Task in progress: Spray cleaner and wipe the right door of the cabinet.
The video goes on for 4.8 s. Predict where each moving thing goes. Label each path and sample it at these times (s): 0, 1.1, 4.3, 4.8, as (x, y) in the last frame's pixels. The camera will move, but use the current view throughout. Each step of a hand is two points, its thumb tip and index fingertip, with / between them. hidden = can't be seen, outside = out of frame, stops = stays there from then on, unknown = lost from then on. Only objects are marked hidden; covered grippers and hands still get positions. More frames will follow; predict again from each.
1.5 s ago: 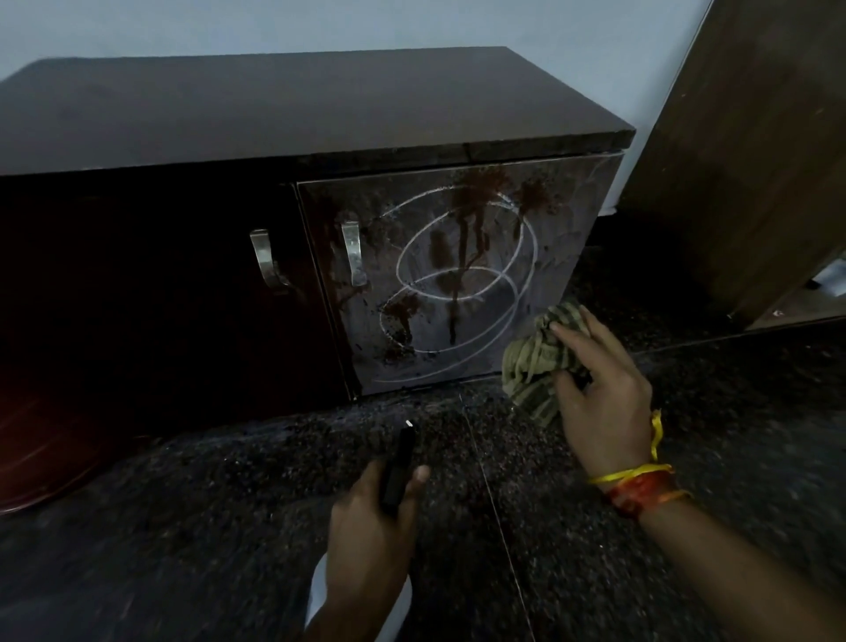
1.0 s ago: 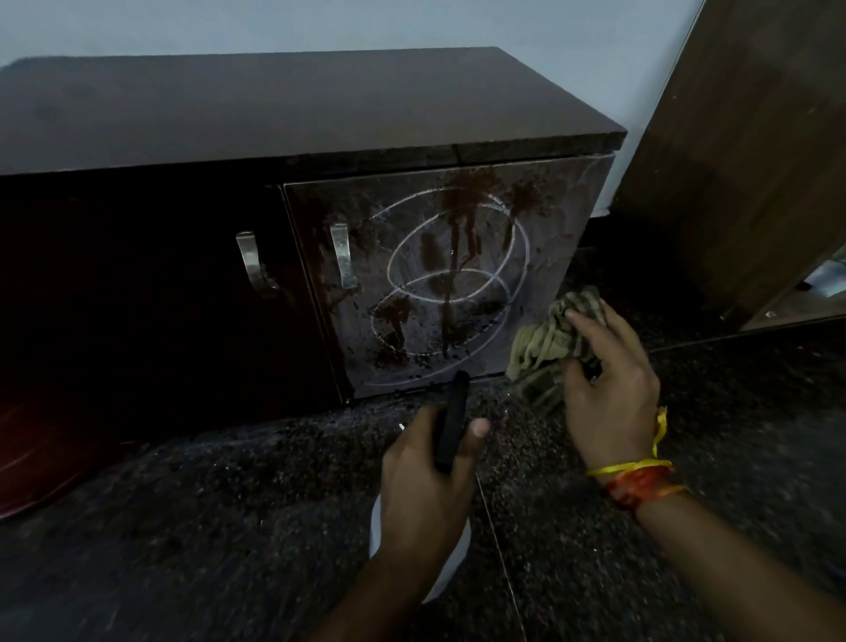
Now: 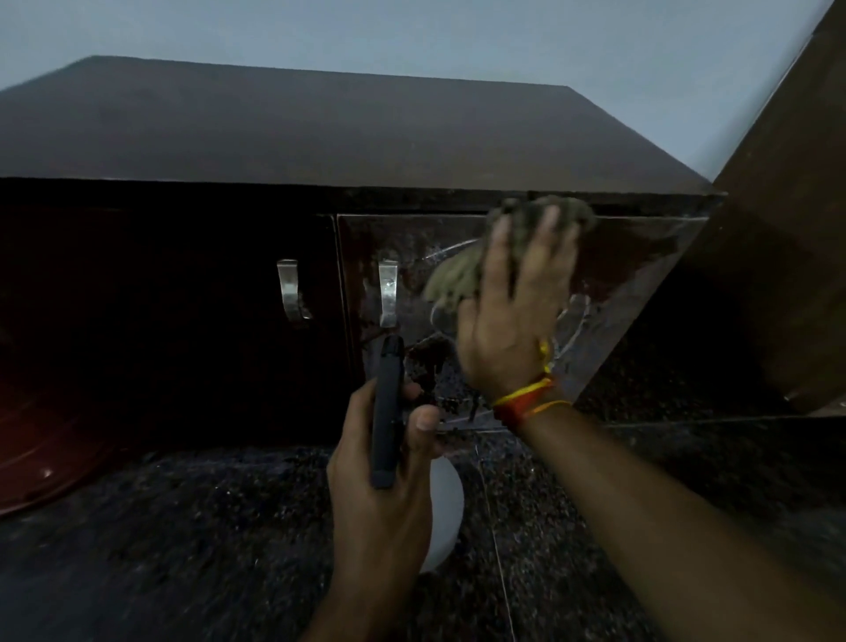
white spray bottle with black trigger head: (416, 474) (366, 487) hidden hidden
left hand: (437, 409)/(420, 372) (400, 452)/(392, 382) unknown
right hand: (473, 284)/(512, 206) (456, 276)/(458, 189) unknown

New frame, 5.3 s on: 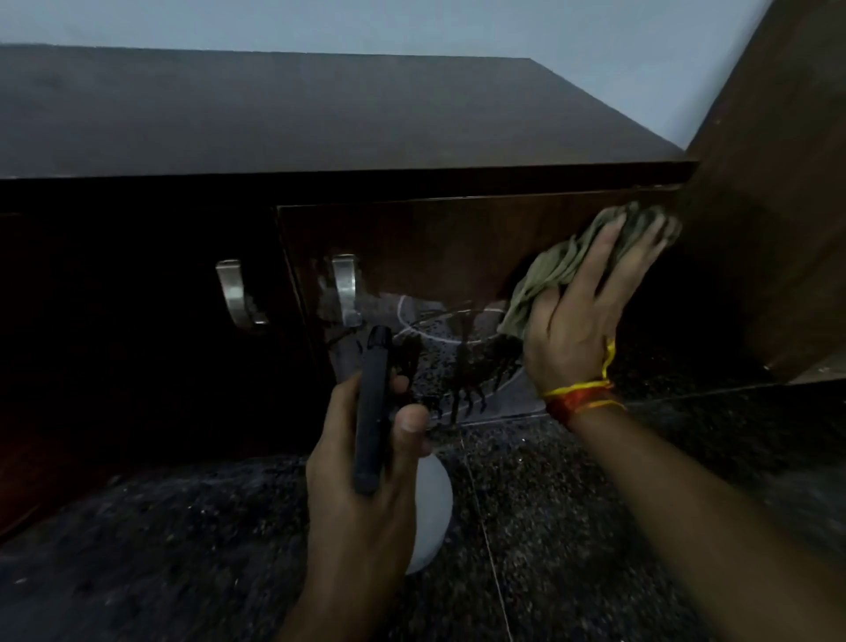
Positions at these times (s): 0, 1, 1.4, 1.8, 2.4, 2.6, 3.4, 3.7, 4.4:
white spray bottle with black trigger head: (403, 461) (278, 476) (276, 482) (250, 485) (179, 524) (158, 542) (216, 512) (217, 511) (242, 489)
green checked cloth: (582, 259) (435, 303) (419, 317) (406, 316) (344, 279) (352, 308) (386, 350) (404, 342) (377, 375)
left hand: (421, 413)/(409, 364) (295, 407)/(299, 356) (281, 426)/(294, 361) (251, 421)/(270, 366) (175, 460)/(214, 393) (171, 480)/(207, 405) (214, 455)/(248, 398) (224, 455)/(248, 394) (239, 405)/(248, 386)
right hand: (564, 284)/(624, 221) (399, 337)/(397, 283) (387, 354)/(374, 306) (384, 346)/(376, 298) (344, 297)/(332, 246) (340, 325)/(329, 296) (347, 380)/(360, 327) (383, 366)/(395, 311) (358, 399)/(376, 336)

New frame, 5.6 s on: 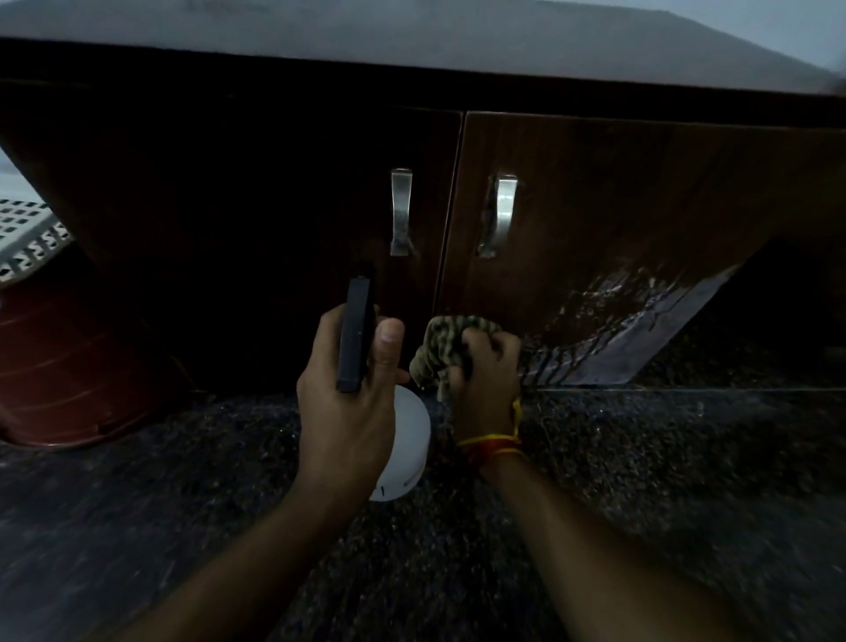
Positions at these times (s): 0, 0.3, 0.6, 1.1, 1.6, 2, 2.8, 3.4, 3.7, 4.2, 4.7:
white spray bottle with black trigger head: (385, 397) (390, 412) (382, 404) (374, 405) (381, 412) (390, 417) (465, 416) (484, 417) (504, 417) (513, 419) (530, 405)
green checked cloth: (452, 348) (456, 321) (450, 363) (441, 370) (480, 382) (456, 380) (521, 376) (537, 362) (546, 355) (604, 310) (629, 310)
left hand: (396, 323)/(387, 298) (412, 345)/(396, 309) (398, 338)/(388, 305) (392, 341)/(385, 314) (397, 342)/(388, 309) (404, 350)/(393, 314) (490, 348)/(465, 315) (510, 351)/(481, 320) (531, 353)/(492, 318) (541, 352)/(501, 322) (558, 343)/(518, 315)
right hand: (461, 366)/(463, 336) (462, 332)/(468, 314) (459, 373)/(464, 351) (452, 380)/(459, 367) (502, 382)/(507, 382) (473, 385)/(479, 377) (534, 380)/(544, 376) (552, 366)/(556, 354) (560, 354)/(569, 346) (605, 323)/(625, 305) (636, 323)/(657, 303)

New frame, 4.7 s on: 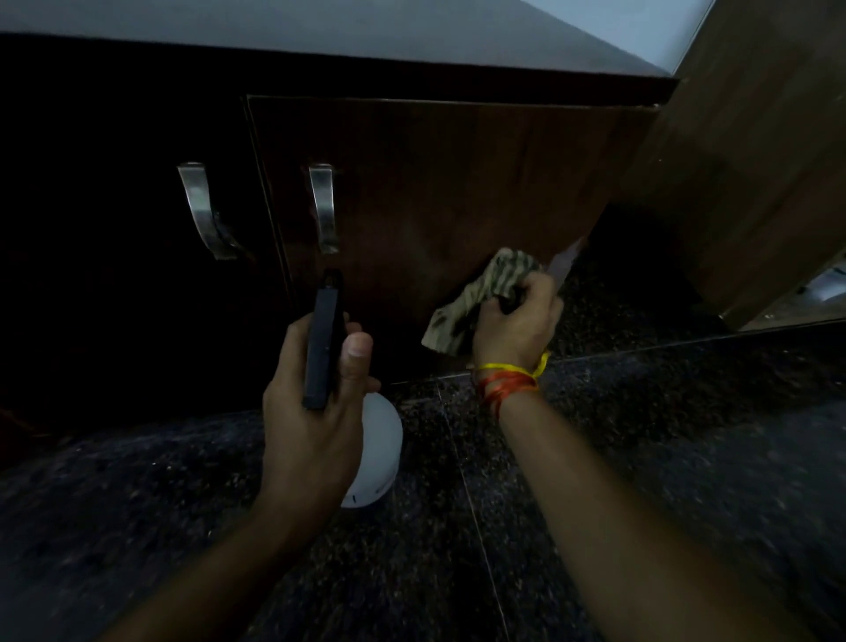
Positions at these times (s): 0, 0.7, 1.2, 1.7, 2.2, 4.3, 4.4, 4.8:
white spray bottle with black trigger head: (353, 406) (368, 392) (377, 394) (378, 399) (372, 399) hidden (290, 429) (218, 458)
green checked cloth: (492, 291) (517, 296) (540, 280) (535, 288) (539, 293) hidden (411, 341) (335, 214)
left hand: (357, 341)/(351, 311) (373, 320)/(369, 298) (387, 326)/(377, 296) (390, 336)/(380, 301) (385, 337)/(376, 304) unknown
right hand: (498, 303)/(516, 283) (531, 310)/(548, 282) (548, 293)/(571, 260) (545, 301)/(566, 267) (549, 302)/(576, 261) unknown

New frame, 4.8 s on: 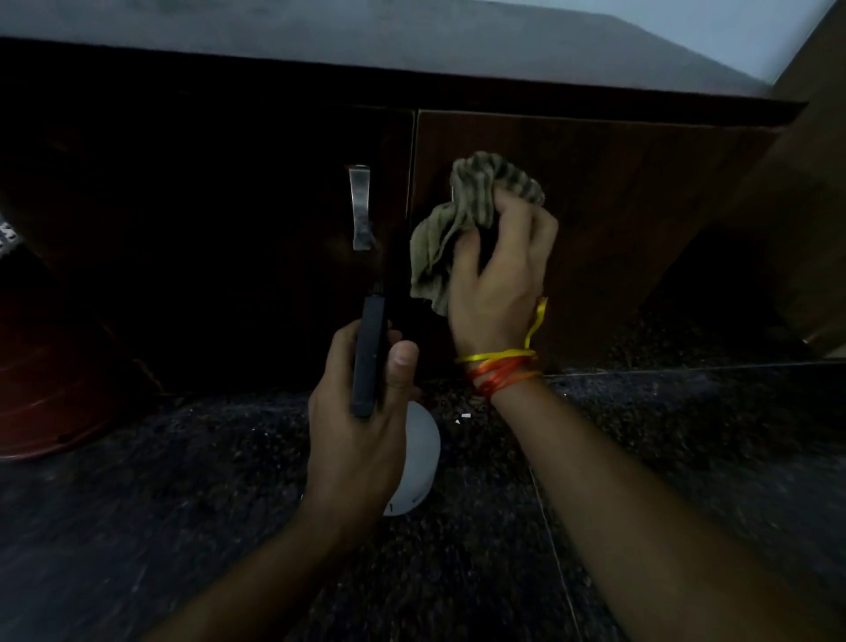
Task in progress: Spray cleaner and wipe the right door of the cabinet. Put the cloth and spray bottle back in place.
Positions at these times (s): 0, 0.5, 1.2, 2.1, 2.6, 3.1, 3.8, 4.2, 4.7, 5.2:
white spray bottle with black trigger head: (394, 413) (362, 409) (280, 407) (212, 419) (191, 404) (126, 412) hidden hidden outside outside
green checked cloth: (469, 214) (453, 201) (408, 256) (335, 237) (343, 263) (278, 354) outside outside outside outside
left hand: (412, 354)/(403, 317) (372, 340)/(368, 310) (281, 333)/(293, 293) (226, 342)/(241, 293) (202, 332)/(214, 270) (118, 326)/(114, 287) unknown
right hand: (473, 227)/(490, 195) (446, 226)/(465, 187) (415, 262)/(453, 246) (352, 251)/(368, 213) (361, 278)/(367, 238) (293, 352)/(297, 312) outside outside outside outside

